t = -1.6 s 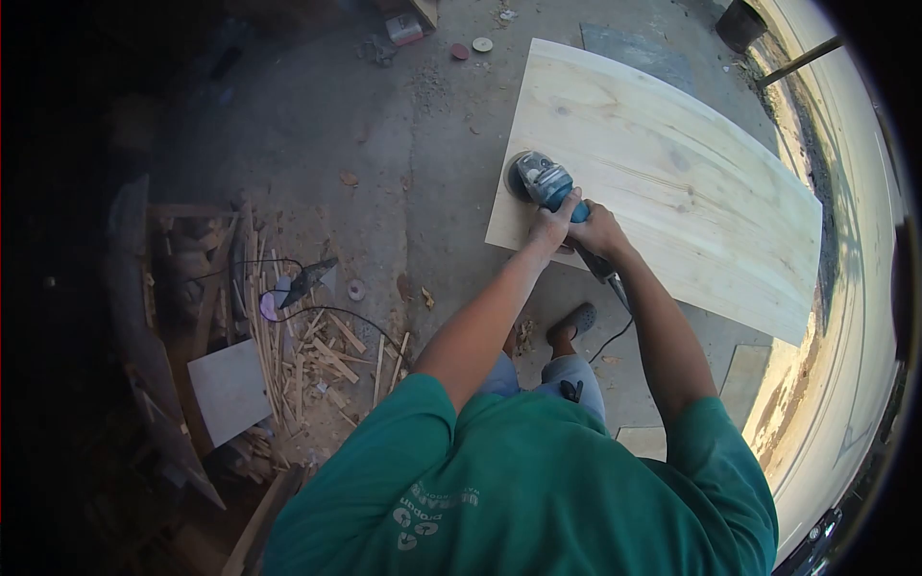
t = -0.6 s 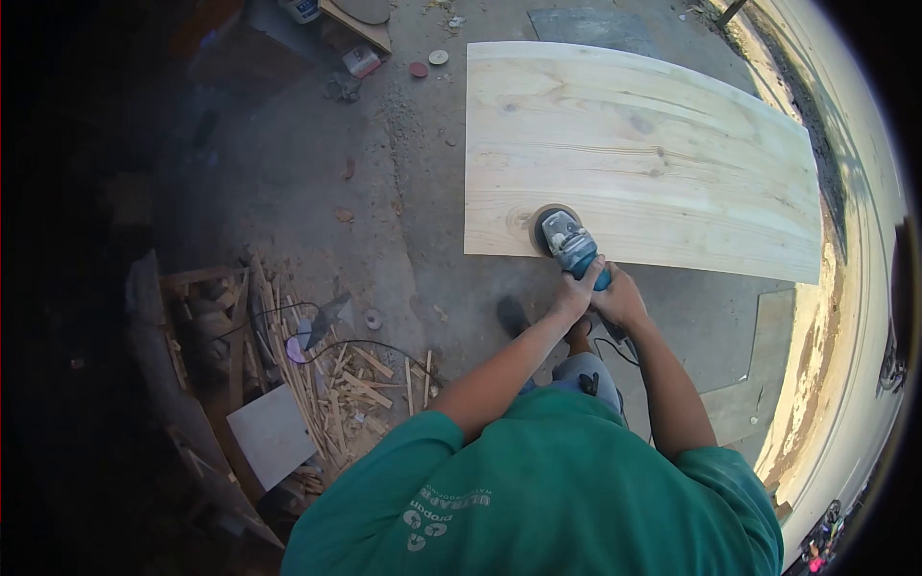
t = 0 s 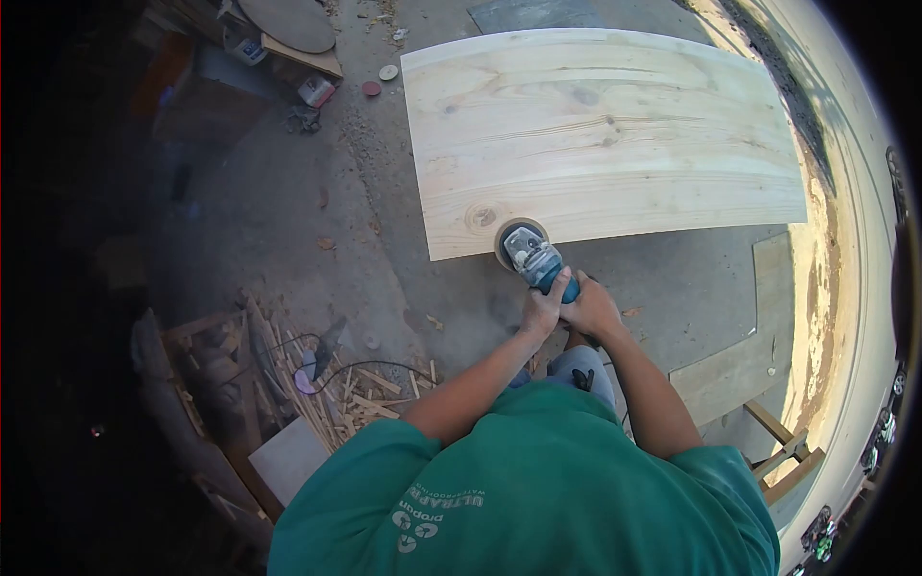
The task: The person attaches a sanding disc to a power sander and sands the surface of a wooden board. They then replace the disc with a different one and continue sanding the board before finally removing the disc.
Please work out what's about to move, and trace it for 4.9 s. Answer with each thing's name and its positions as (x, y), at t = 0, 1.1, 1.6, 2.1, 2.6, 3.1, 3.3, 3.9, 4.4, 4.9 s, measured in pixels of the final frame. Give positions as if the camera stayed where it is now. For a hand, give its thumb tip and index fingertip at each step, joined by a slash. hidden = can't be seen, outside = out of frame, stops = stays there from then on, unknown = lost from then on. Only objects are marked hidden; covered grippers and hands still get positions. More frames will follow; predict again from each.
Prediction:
teal corded power sander: (540, 264) (593, 230) (715, 236) (645, 210) (567, 209) (689, 198) (614, 211) (755, 214) (684, 191) (770, 198)
left hand: (565, 271)/(558, 287) (618, 242)/(605, 260) (738, 252)/(717, 268) (667, 219)/(655, 231) (590, 212)/(584, 227) (711, 214)/(687, 230) (645, 212)/(636, 226) (769, 230)/(745, 241) (702, 192)/(689, 208) (785, 214)/(761, 224)
right hand: (553, 299)/(575, 283) (601, 268)/(616, 262) (717, 268)/(718, 264) (652, 248)/(660, 241) (586, 248)/(603, 235) (683, 233)/(685, 234) (635, 246)/(647, 238) (748, 240)/(745, 245) (706, 221)/(707, 215) (766, 223)/(761, 231)

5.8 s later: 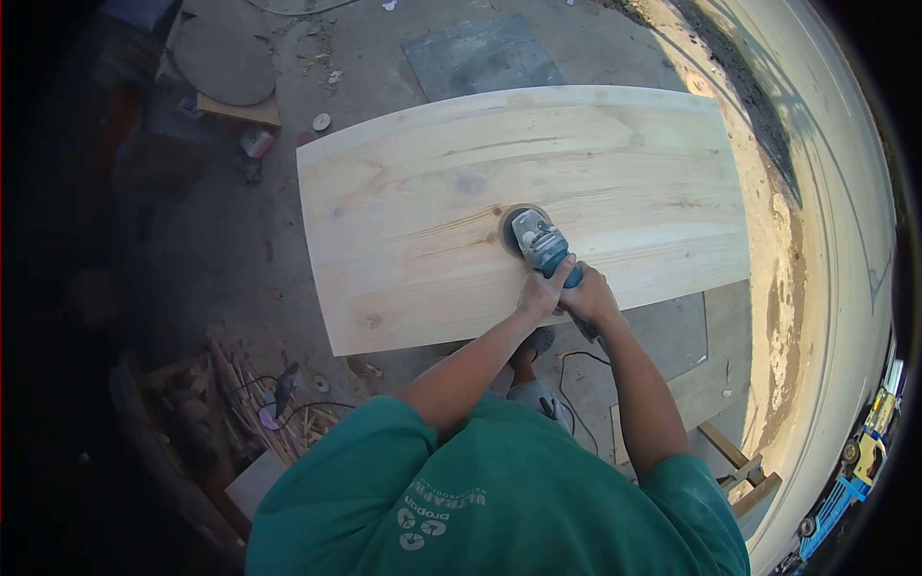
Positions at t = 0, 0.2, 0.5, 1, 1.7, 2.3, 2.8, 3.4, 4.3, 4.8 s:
teal corded power sander: (546, 249) (596, 245) (571, 232) (573, 273) (652, 326) (621, 318) (741, 282) (730, 317) (755, 292) (757, 291)
left hand: (572, 257)/(564, 276) (621, 262)/(601, 276) (592, 251)/(574, 264) (595, 285)/(584, 298) (674, 336)/(659, 344) (644, 317)/(634, 322) (751, 300)/(729, 306) (747, 330)/(729, 337) (764, 306)/(743, 312) (765, 309)/(746, 314)
right hand: (552, 286)/(572, 281) (590, 282)/(601, 282) (562, 272)/(577, 274) (575, 313)/(590, 307) (657, 357)/(664, 348) (640, 349)/(645, 330) (733, 311)/(727, 313) (728, 344)/(726, 343) (748, 314)/(742, 316) (751, 310)/(743, 314)

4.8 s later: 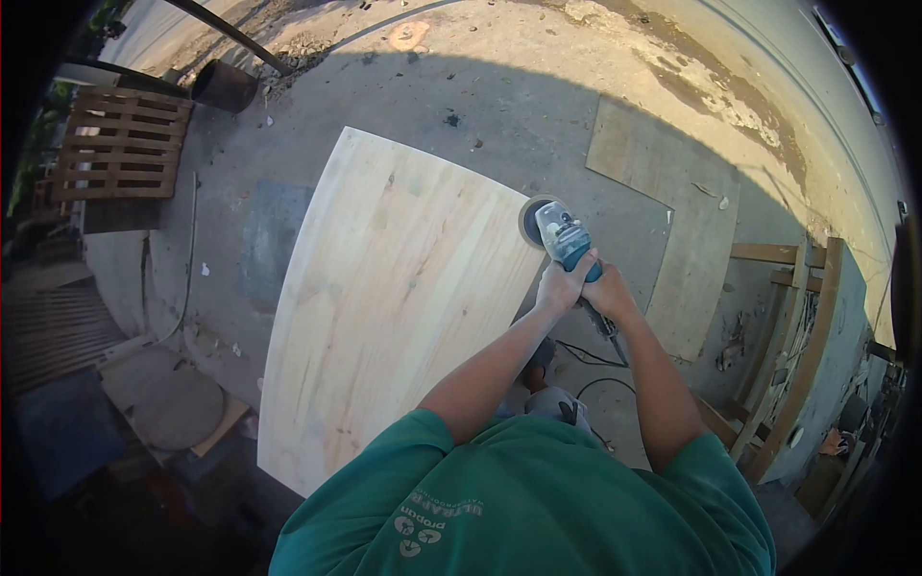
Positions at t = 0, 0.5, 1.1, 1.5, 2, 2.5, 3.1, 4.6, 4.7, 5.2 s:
teal corded power sander: (566, 242) (540, 248) (546, 240) (544, 248) (544, 245) (528, 302) (401, 311) (353, 217) (308, 268) (313, 208)
left hand: (590, 256)/(583, 273) (565, 252)/(561, 268) (564, 250)/(555, 256) (562, 258)/(552, 269) (563, 257)/(555, 273) (549, 311)/(547, 315) (422, 305)/(435, 311) (361, 212)/(388, 227) (315, 255)/(345, 262) (316, 198)/(348, 209)
right hand: (570, 286)/(580, 277) (546, 281)/(560, 275) (533, 273)/(553, 267) (530, 281)/(550, 278) (535, 283)/(556, 277) (532, 337)/(551, 323) (425, 343)/(451, 319) (367, 247)/(396, 231) (330, 286)/(354, 262) (327, 231)/(357, 214)

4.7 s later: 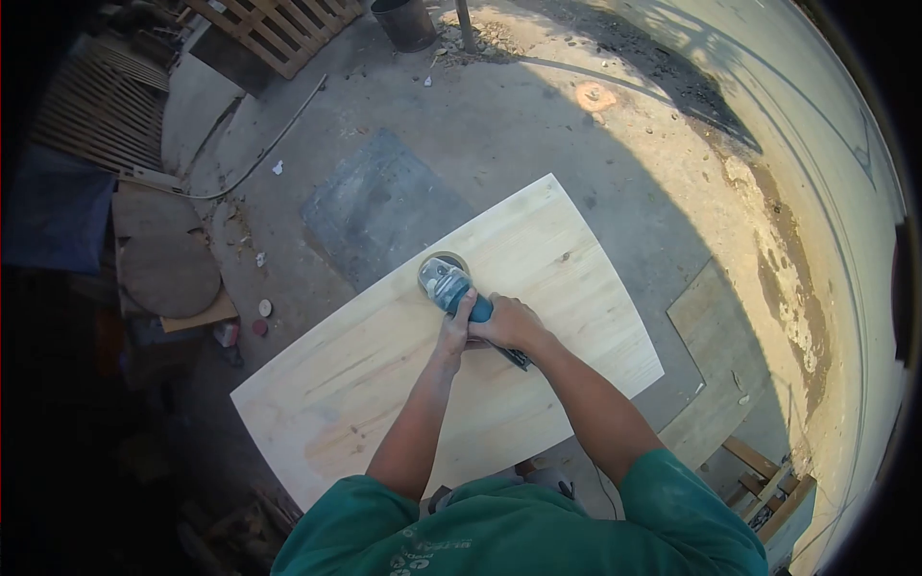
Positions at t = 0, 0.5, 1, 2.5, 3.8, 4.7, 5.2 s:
teal corded power sander: (454, 291) (495, 239) (416, 282) (572, 203) (555, 362) (633, 319) (595, 326)
left hand: (476, 290)/(487, 306) (517, 241)/(524, 262) (443, 272)/(462, 289) (592, 207)/(587, 232) (584, 375)/(577, 385) (648, 337)/(630, 349) (614, 339)/(606, 345)
right hand: (473, 329)/(497, 314) (503, 276)/(528, 273) (443, 311)/(471, 293) (571, 234)/(582, 244) (560, 401)/(579, 392) (605, 364)/(630, 356) (592, 371)/(613, 357)

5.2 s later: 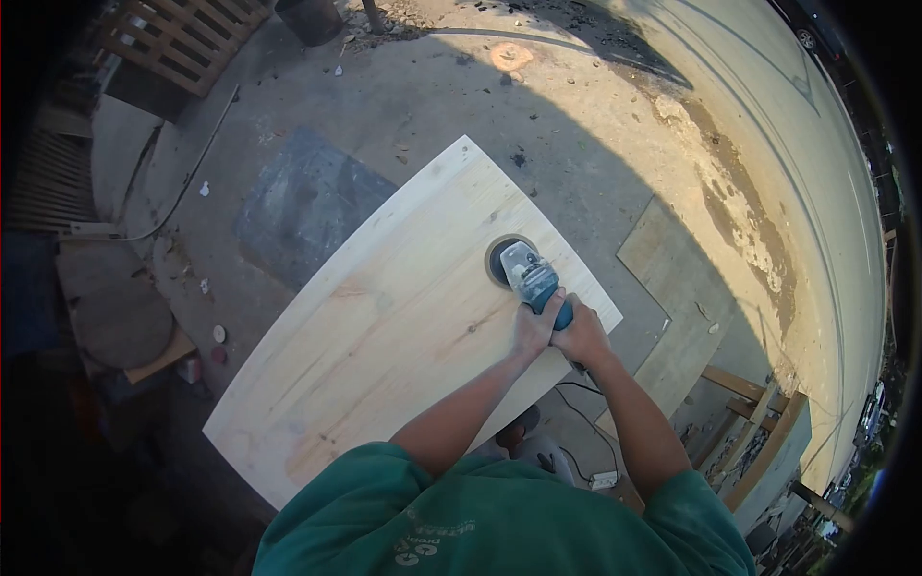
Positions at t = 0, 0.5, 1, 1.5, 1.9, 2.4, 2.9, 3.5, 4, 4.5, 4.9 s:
teal corded power sander: (536, 282) (441, 300) (540, 204) (429, 261) (456, 165) (369, 267) (451, 183) (278, 390) (376, 311) (235, 424) (273, 361)
left hand: (558, 291)/(553, 299) (470, 295)/(480, 300) (560, 217)/(551, 239) (447, 252)/(460, 262) (473, 165)/(477, 190) (383, 258)/(402, 266) (468, 186)/(476, 213) (281, 380)/(308, 373) (387, 317)/(406, 323) (236, 418)/(261, 413) (276, 365)/(307, 362)
right hand: (542, 329)/(562, 310) (477, 337)/(494, 310) (535, 253)/(552, 246) (464, 294)/(477, 269) (459, 211)/(484, 201) (402, 301)/(418, 272) (459, 229)/(476, 218) (306, 415)/(315, 379) (382, 362)/(411, 339) (252, 450)/(262, 420) (288, 399)/(309, 374)

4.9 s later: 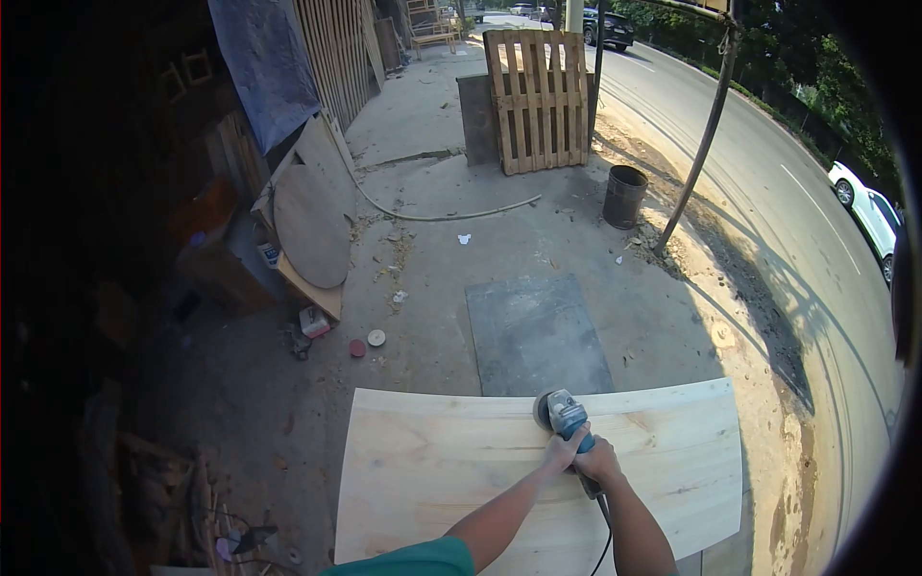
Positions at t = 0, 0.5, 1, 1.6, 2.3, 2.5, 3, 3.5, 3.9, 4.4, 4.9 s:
teal corded power sander: (569, 420) (613, 418) (529, 421) (642, 424) (555, 428) (580, 428) (632, 423) (652, 419) (655, 443) (617, 493) (668, 530)
left hand: (586, 424)/(580, 442) (630, 424)/(617, 445) (544, 419)/(541, 436) (656, 429)/(641, 447) (571, 427)/(563, 441) (598, 428)/(589, 441) (651, 426)/(639, 446) (668, 425)/(652, 444) (670, 449)/(654, 463) (637, 497)/(626, 505) (680, 544)/(654, 555)
right hand: (566, 454)/(586, 450) (603, 453)/(620, 451) (537, 455)/(556, 443) (632, 455)/(644, 456) (564, 463)/(582, 451) (587, 459)/(604, 452) (632, 454)/(644, 453) (644, 451)/(654, 453) (647, 476)/(658, 474) (623, 526)/(638, 517) (647, 559)/(653, 559)

